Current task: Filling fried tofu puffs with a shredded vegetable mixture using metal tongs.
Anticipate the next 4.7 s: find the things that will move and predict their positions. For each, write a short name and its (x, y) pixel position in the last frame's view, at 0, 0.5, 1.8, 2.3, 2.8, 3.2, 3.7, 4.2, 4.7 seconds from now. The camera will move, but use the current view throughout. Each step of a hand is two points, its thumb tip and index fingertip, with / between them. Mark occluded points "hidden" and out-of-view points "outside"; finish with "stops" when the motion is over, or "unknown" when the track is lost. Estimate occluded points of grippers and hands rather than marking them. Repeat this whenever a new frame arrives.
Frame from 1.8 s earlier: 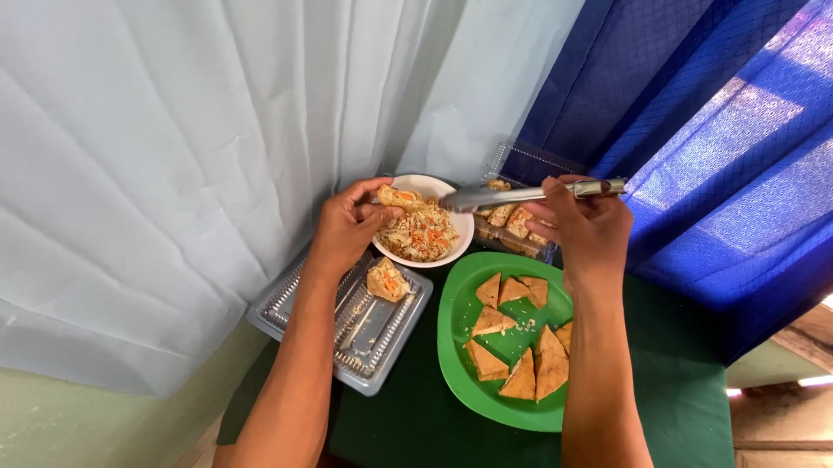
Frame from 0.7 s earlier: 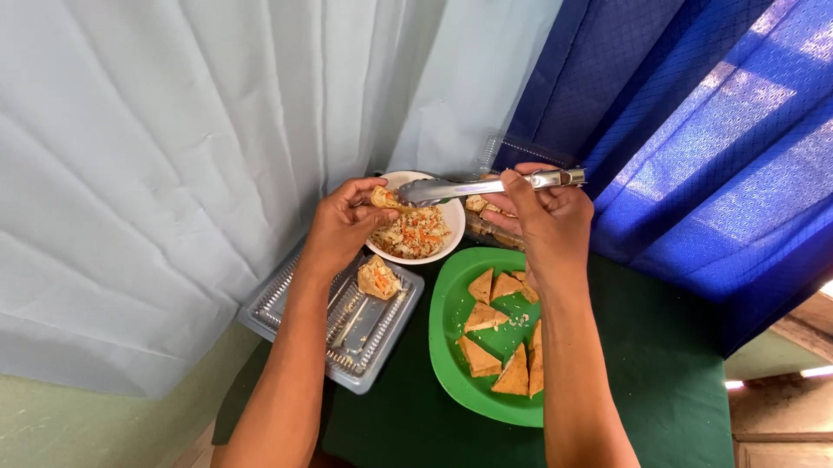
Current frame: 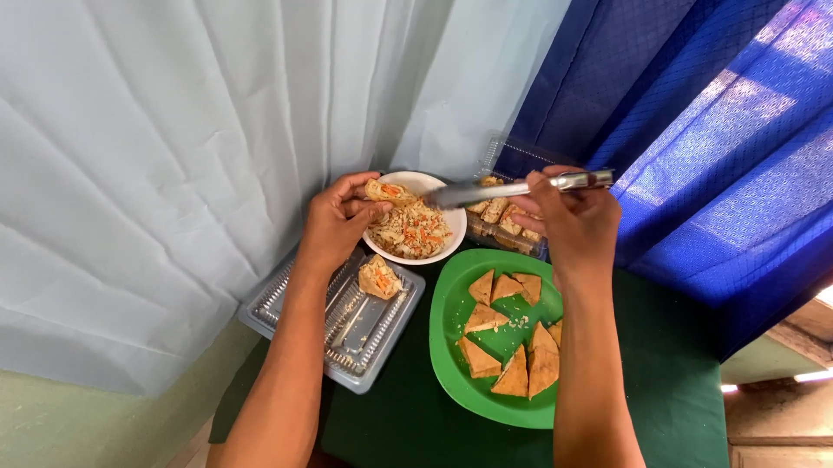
metal tongs: (518, 189) (493, 201) (482, 186) (488, 186) (480, 190) (501, 200) (499, 201) (502, 185) (494, 183)
left hand: (386, 209)/(376, 176) (388, 210)/(375, 177) (388, 201)/(366, 181) (393, 213)/(382, 178) (395, 219)/(387, 186) (383, 204)/(370, 174) (383, 205)/(372, 174) (397, 220)/(391, 186) (399, 221)/(391, 188)
right hand: (532, 174)/(540, 173) (490, 194)/(505, 189) (492, 177)/(507, 176) (503, 174)/(516, 172) (493, 175)/(504, 175) (504, 191)/(520, 185) (499, 190)/(513, 186) (512, 175)/(523, 168) (502, 175)/(518, 165)

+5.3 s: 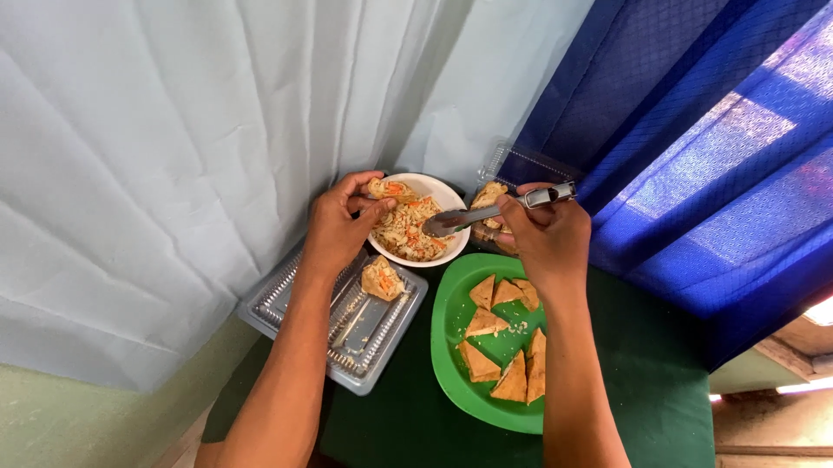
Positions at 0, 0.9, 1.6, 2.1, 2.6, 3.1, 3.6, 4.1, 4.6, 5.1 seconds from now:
metal tongs: (498, 209) (539, 190) (513, 188) (482, 197) (509, 184) (494, 198) (491, 194) (518, 201) (516, 205) (518, 190)
stuffed fried tofu puff: (388, 191) (407, 204) (406, 204) (399, 200) (399, 195) (399, 202) (399, 201) (390, 190) (393, 192) (396, 197)
left hand: (390, 206)/(380, 177) (403, 221)/(394, 176) (410, 224)/(403, 189) (406, 219)/(397, 186) (405, 209)/(395, 177) (407, 216)/(402, 187) (408, 221)/(401, 186) (388, 213)/(380, 179) (392, 211)/(382, 178) (398, 221)/(389, 185)
right hand: (500, 200)/(515, 194) (559, 179)/(568, 176) (538, 177)/(547, 177) (505, 186)/(504, 192) (540, 181)/(534, 183) (515, 182)/(518, 187) (517, 181)/(520, 184) (526, 188)/(542, 186) (522, 195)/(535, 191) (537, 179)/(547, 178)

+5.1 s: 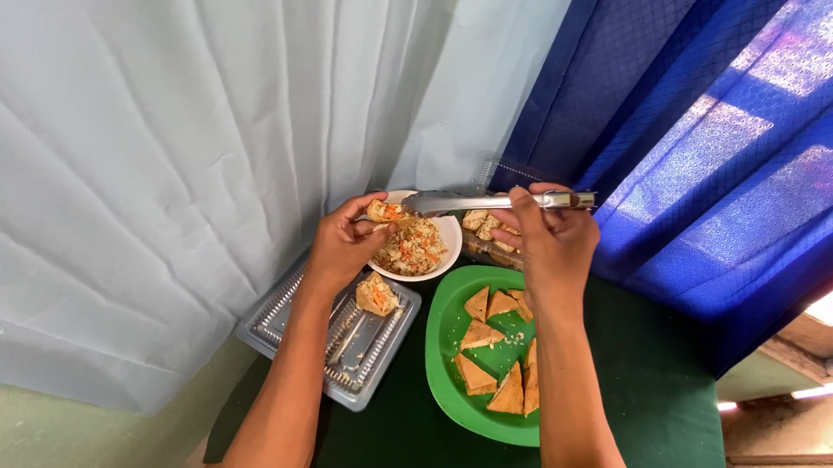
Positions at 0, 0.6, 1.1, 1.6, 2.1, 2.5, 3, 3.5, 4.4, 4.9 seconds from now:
metal tongs: (498, 202) (500, 210) (470, 223) (468, 224) (508, 198) (484, 203) (473, 209) (469, 214) (483, 207) (490, 220)
stuffed fried tofu puff: (388, 213) (387, 208) (375, 198) (375, 200) (386, 209) (386, 213) (390, 218) (388, 219) (388, 216) (376, 204)
left hand: (390, 237)/(380, 203) (386, 224)/(375, 195) (377, 213)/(356, 179) (377, 214)/(357, 181) (386, 230)/(375, 191) (391, 230)/(378, 192) (397, 234)/(391, 201) (400, 233)/(394, 203) (397, 229)/(388, 200) (383, 216)/(368, 187)
right hand: (514, 190)/(526, 189) (509, 202)/(525, 194) (468, 220)/(485, 213) (466, 215)/(482, 209) (534, 188)/(543, 187) (499, 194)/(513, 190) (493, 195)/(502, 197) (489, 202)/(489, 212) (501, 195)/(513, 194) (490, 211)/(514, 205)

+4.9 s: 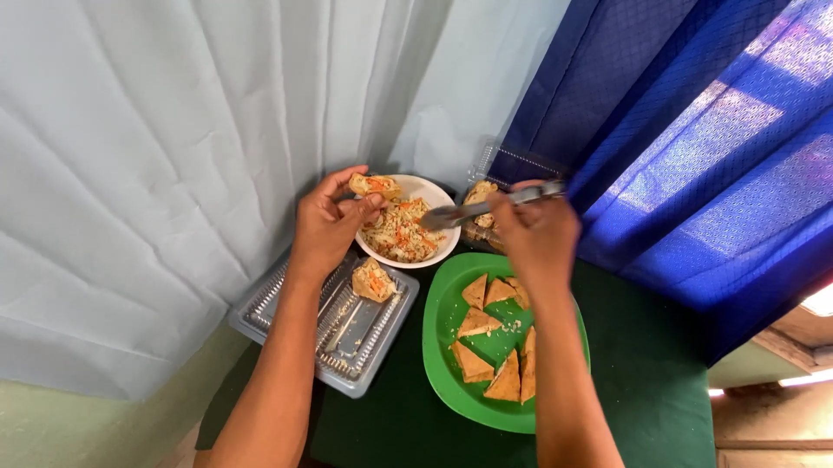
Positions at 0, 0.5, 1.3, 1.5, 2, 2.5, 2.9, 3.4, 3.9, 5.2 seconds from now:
metal tongs: (491, 205) (455, 211) (491, 202) (530, 187) (499, 187) (481, 193) (475, 196) (492, 196) (493, 196) (481, 205)
stuffed fried tofu puff: (374, 187) (372, 184) (375, 189) (384, 193) (389, 200) (391, 203) (388, 205) (387, 204) (390, 206) (376, 192)
left hand: (380, 199)/(365, 169) (376, 198)/(363, 170) (378, 201)/(364, 171) (386, 208)/(370, 169) (392, 218)/(385, 185) (400, 219)/(395, 186) (394, 212)/(392, 186) (401, 219)/(390, 186) (402, 221)/(394, 191) (384, 205)/(369, 175)
right hand: (491, 196)/(516, 190) (462, 202)/(479, 196) (494, 195)/(511, 190) (550, 175)/(561, 172) (518, 178)/(531, 173) (506, 177)/(514, 180) (493, 183)/(505, 183) (519, 180)/(519, 185) (512, 178)/(517, 183) (486, 196)/(498, 191)

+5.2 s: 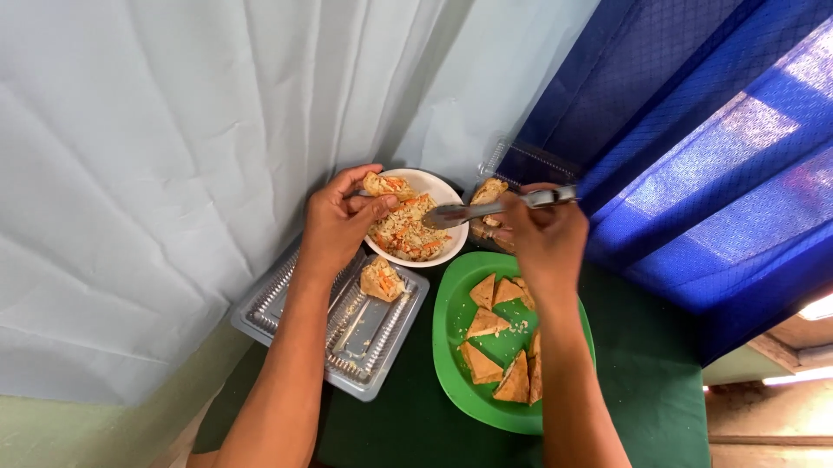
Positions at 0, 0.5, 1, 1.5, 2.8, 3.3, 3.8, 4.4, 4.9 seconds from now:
metal tongs: (500, 205) (522, 190) (535, 196) (523, 194) (518, 202) (489, 212) (539, 187) (522, 190) (490, 199)
stuffed fried tofu puff: (388, 187) (402, 198) (387, 187) (390, 186) (386, 186) (391, 188) (402, 196) (404, 199) (404, 204)
left hand: (397, 201)/(381, 170) (407, 216)/(399, 180) (393, 202)/(379, 167) (394, 203)/(382, 168) (393, 200)/(377, 167) (397, 201)/(382, 169) (405, 217)/(395, 178) (408, 216)/(399, 179) (415, 220)/(410, 184)
right hand: (506, 197)/(517, 192) (546, 179)/(557, 174) (552, 184)/(564, 182) (541, 184)/(548, 182) (530, 189)/(543, 192) (490, 202)/(503, 200) (572, 176)/(576, 175) (553, 181)/(560, 179) (521, 184)/(514, 198)

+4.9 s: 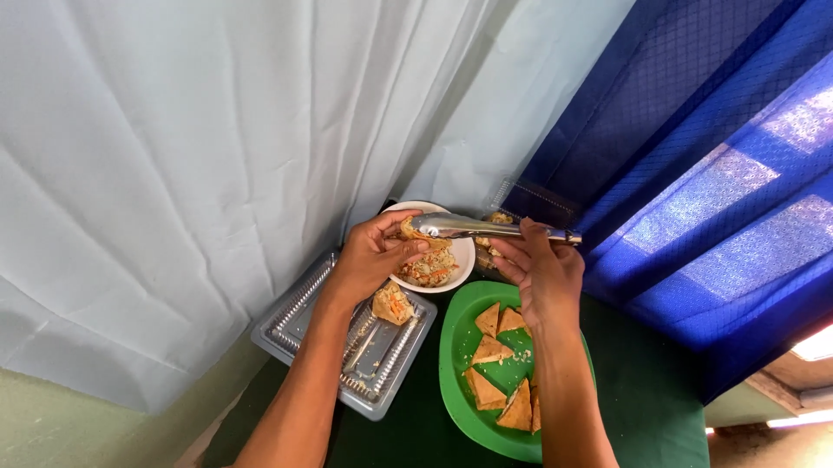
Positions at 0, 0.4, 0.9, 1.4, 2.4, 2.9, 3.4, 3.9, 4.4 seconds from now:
metal tongs: (496, 230) (495, 232) (511, 232) (504, 228) (529, 220) (488, 240) (463, 251) (477, 240) (509, 232)
stuffed fried tofu puff: (416, 233) (414, 232) (412, 229) (416, 234) (411, 223) (402, 219) stops
left hand: (426, 247)/(422, 215) (423, 246)/(418, 215) (420, 246)/(416, 215) (423, 251)/(415, 220) (418, 243)/(405, 207) (407, 233)/(393, 203) stops
right hand: (524, 218)/(518, 230) (522, 219)/(514, 233) (538, 219)/(533, 229) (534, 217)/(532, 224) (563, 216)/(559, 225) (494, 233)/(504, 230) (465, 243)/(470, 244) (475, 240)/(492, 231) (513, 227)/(526, 222)

